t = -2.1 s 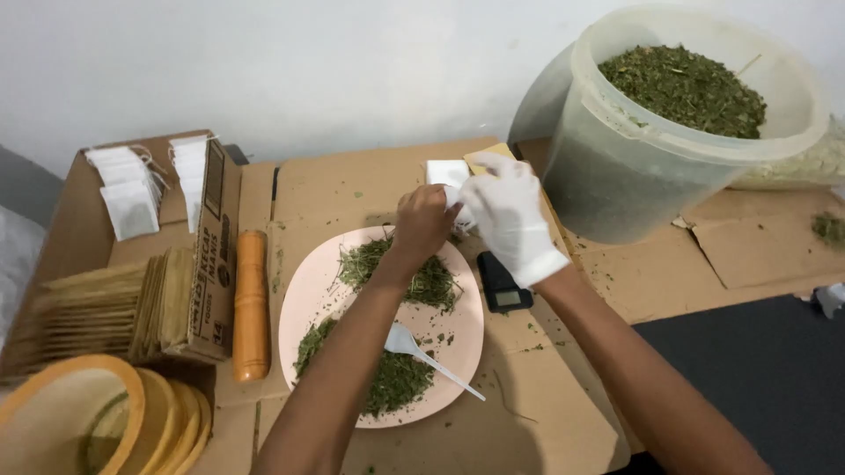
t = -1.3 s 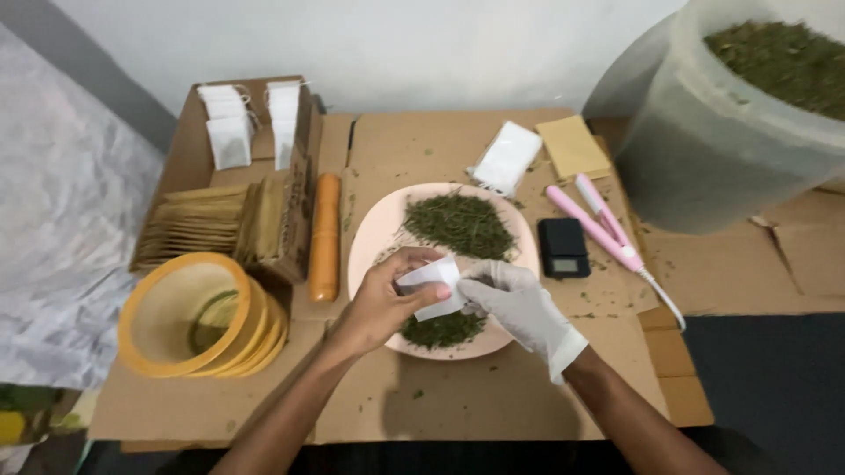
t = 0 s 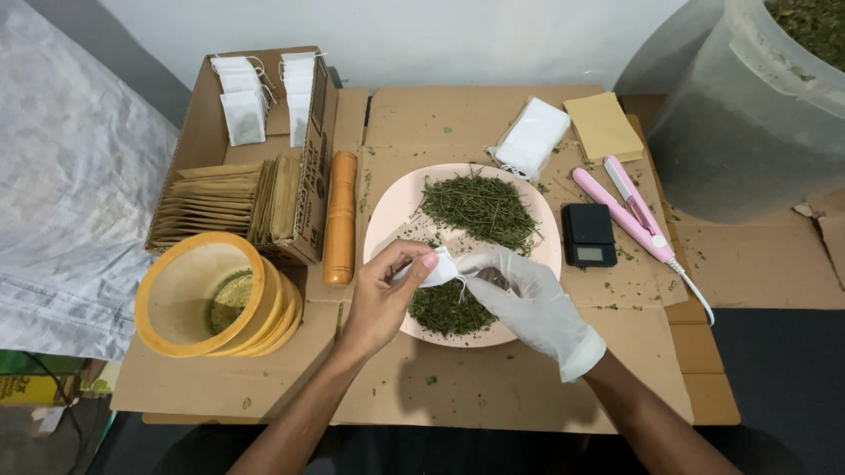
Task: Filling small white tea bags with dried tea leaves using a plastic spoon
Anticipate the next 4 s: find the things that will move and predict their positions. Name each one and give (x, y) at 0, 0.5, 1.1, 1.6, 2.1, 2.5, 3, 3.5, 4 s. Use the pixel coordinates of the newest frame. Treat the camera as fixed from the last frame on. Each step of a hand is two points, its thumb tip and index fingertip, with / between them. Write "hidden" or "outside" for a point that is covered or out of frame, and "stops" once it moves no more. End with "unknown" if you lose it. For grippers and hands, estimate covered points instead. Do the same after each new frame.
small white drawstring tea bag: (434, 269) (446, 279) (448, 246) (455, 239) (467, 245) (475, 244) (469, 242) (463, 242) (451, 255)
left hand: (432, 260)/(436, 256) (446, 272)/(459, 258) (473, 298)/(484, 289) (482, 295)/(481, 287) (493, 308)/(499, 306) (503, 313)/(504, 325) (494, 303)/(491, 299) (489, 302)/(486, 295) (482, 275)/(495, 301)
right hand: (463, 279)/(449, 265) (456, 301)/(442, 273) (469, 298)/(458, 286) (473, 296)/(464, 281) (478, 289)/(472, 271) (476, 276)/(475, 257) (486, 287)/(474, 253) (481, 290)/(477, 259) (464, 300)/(464, 271)

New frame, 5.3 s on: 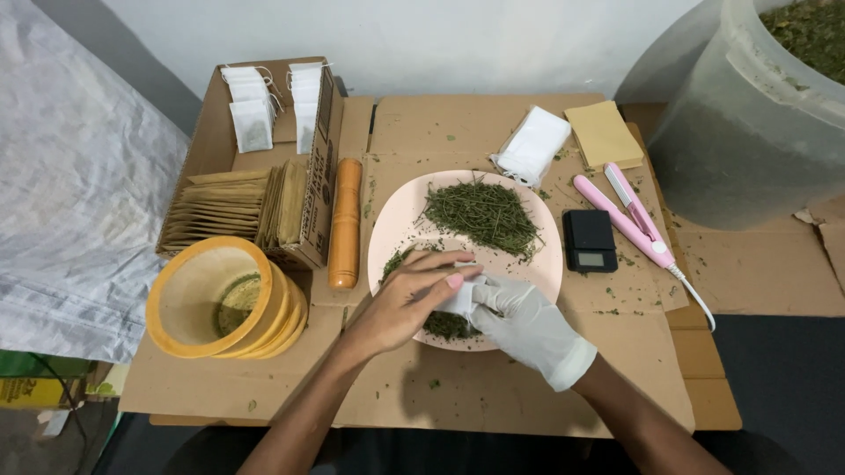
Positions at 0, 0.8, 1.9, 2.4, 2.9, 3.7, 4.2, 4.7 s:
small white drawstring tea bag: (457, 296) (461, 299) (397, 267) (401, 269) (412, 275) (439, 288) (436, 282) (402, 261)
white plastic spoon: hidden hidden (497, 252) (508, 249) (490, 266) (479, 277) (473, 285) (483, 241)
left hand: (452, 279)/(474, 270) (483, 321)/(487, 279) (417, 277)/(403, 240) (419, 278)/(409, 242) (431, 286)/(418, 243) (455, 311)/(447, 261) (457, 306)/(443, 250) (422, 280)/(406, 232)
right hand: (469, 314)/(452, 287) (470, 316)/(449, 295) (514, 272)/(506, 266) (516, 251)/(519, 229) (500, 259)/(503, 256) (480, 268)/(487, 270) (482, 298)/(471, 277) (486, 239)/(491, 251)

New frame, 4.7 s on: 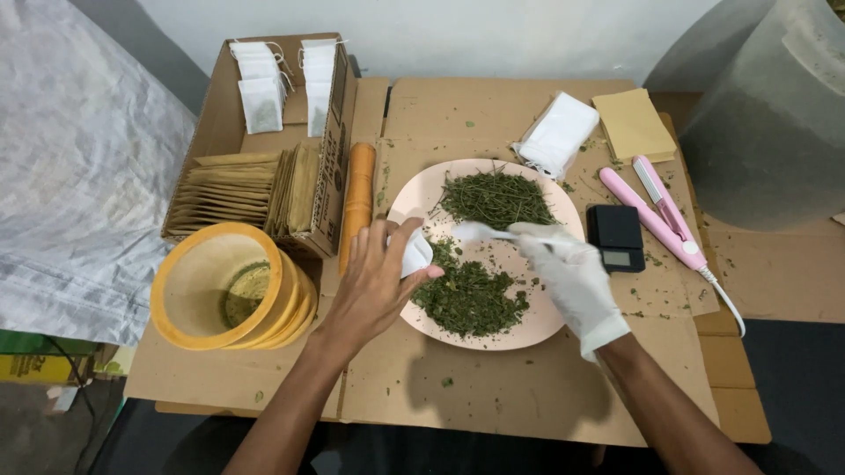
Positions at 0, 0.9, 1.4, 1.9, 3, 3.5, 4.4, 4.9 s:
small white drawstring tea bag: (416, 253) (425, 262) (443, 271) (424, 259) (427, 264) (426, 262) (430, 266) (435, 269)
white plastic spoon: (502, 235) (512, 244) (479, 282) (520, 240) (522, 244) (522, 246) (528, 247) (485, 272)
left hand: (436, 274)/(420, 223) (450, 283)/(425, 237) (463, 295)/(443, 243) (445, 278)/(425, 235) (453, 286)/(428, 236) (453, 285)/(429, 233) (457, 292)/(434, 238) (460, 289)/(441, 242)
right hand: (506, 232)/(509, 245) (541, 228)/(527, 234) (495, 308)/(489, 278) (541, 230)/(536, 239) (548, 229)/(543, 227) (533, 244)/(536, 235) (557, 229)/(551, 227) (492, 276)/(483, 257)

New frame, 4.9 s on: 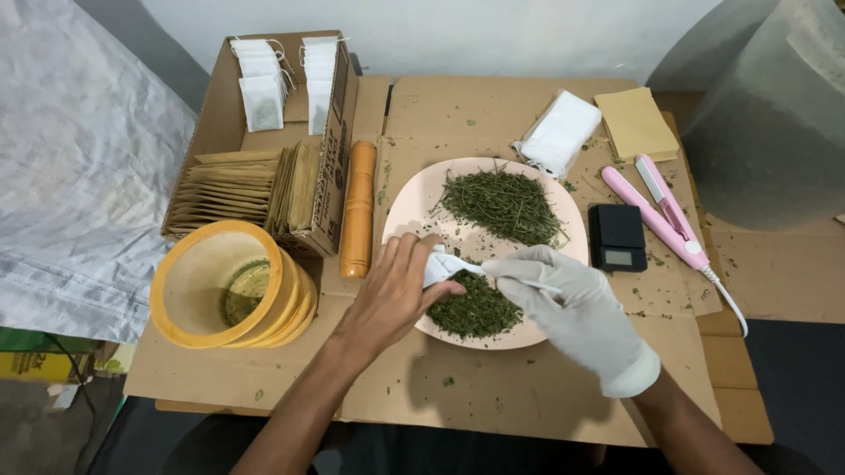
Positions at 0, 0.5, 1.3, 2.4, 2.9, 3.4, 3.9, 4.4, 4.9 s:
small white drawstring tea bag: (436, 268) (426, 260) (429, 265) (433, 273) (441, 274) (420, 253) (422, 257) stops
white plastic spoon: (486, 270) (551, 246) (540, 248) (465, 289) (486, 286) (525, 246) (509, 248) (515, 244) (508, 251)
left hand: (461, 288)/(441, 241) (449, 282)/(431, 234) (454, 287)/(434, 237) (453, 291)/(436, 239) (439, 295)/(440, 243) (411, 277)/(415, 217) (422, 281)/(420, 227) stops
right hand: (493, 275)/(484, 255) (572, 243)/(566, 236) (569, 234)/(563, 233) (486, 316)/(473, 294) (502, 310)/(482, 283) (531, 244)/(526, 239) (527, 254)/(515, 242) (530, 248)/(519, 235) (522, 254)/(511, 240)

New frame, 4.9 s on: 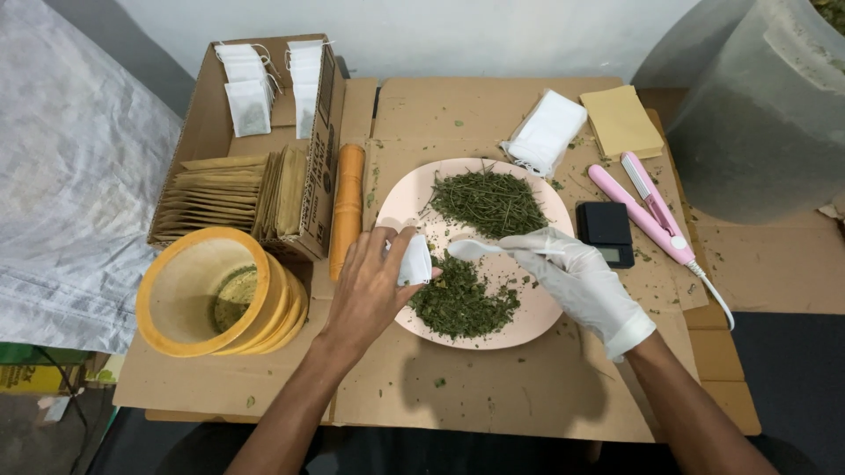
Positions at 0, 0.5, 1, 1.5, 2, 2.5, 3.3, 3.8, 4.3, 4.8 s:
small white drawstring tea bag: (415, 260) (414, 261) (412, 260) (414, 263) (421, 269) (444, 274) (442, 254) (438, 251) (432, 252) (429, 251)
white plastic spoon: (498, 249) (509, 240) (527, 232) (512, 263) (521, 243) (486, 274) (501, 247) (514, 237) (515, 240) (536, 251)
left hand: (417, 283)/(414, 230) (418, 284)/(414, 231) (416, 283)/(414, 231) (417, 286)/(414, 235) (425, 291)/(421, 251) (461, 297)/(449, 250) (447, 273)/(446, 224) (446, 276)/(435, 228) (450, 276)/(430, 223) (455, 283)/(421, 222)
right hand: (511, 252)/(500, 239) (524, 247)/(518, 233) (538, 238)/(532, 225) (524, 259)/(521, 258) (543, 230)/(536, 231) (482, 277)/(470, 272) (521, 253)/(509, 260) (540, 244)/(526, 228) (539, 240)/(529, 227) (552, 243)/(545, 239)

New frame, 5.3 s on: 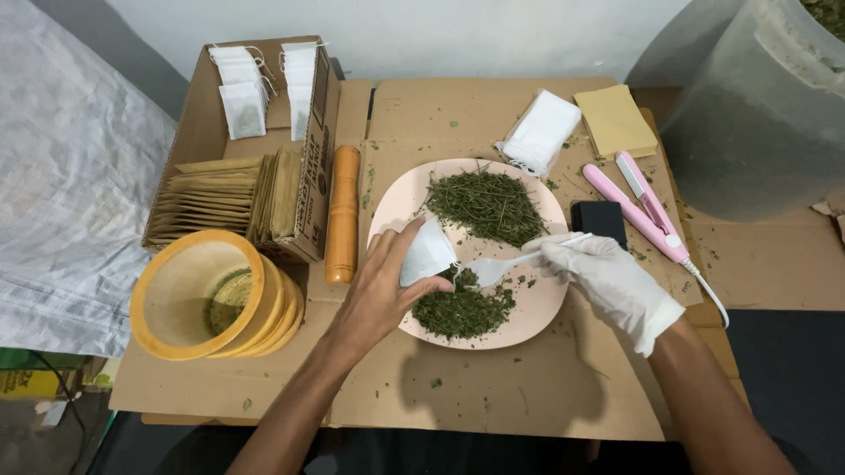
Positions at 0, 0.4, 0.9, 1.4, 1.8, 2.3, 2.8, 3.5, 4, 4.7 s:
small white drawstring tea bag: (426, 253) (430, 259) (440, 269) (436, 265) (430, 263) (418, 256) (421, 264) (424, 269) (430, 268) (436, 270)
white plastic spoon: (516, 260) (534, 241) (513, 250) (494, 254) (494, 254) (532, 244) (509, 274) (523, 251) (516, 246) (503, 258)
left hand: (452, 289)/(421, 221) (448, 290)/(428, 227) (461, 304)/(441, 233) (455, 290)/(437, 232) (448, 280)/(430, 229) (438, 270)/(419, 218) (435, 281)/(430, 237) (434, 290)/(428, 253) (439, 287)/(438, 243) (446, 288)/(441, 236)
right hand: (534, 247)/(526, 243) (563, 229)/(554, 223) (535, 242)/(526, 255) (506, 254)/(488, 255) (509, 258)/(491, 251) (552, 242)/(546, 234) (524, 267)/(519, 266) (546, 242)/(537, 239) (552, 237)/(542, 229) (526, 258)/(508, 255)

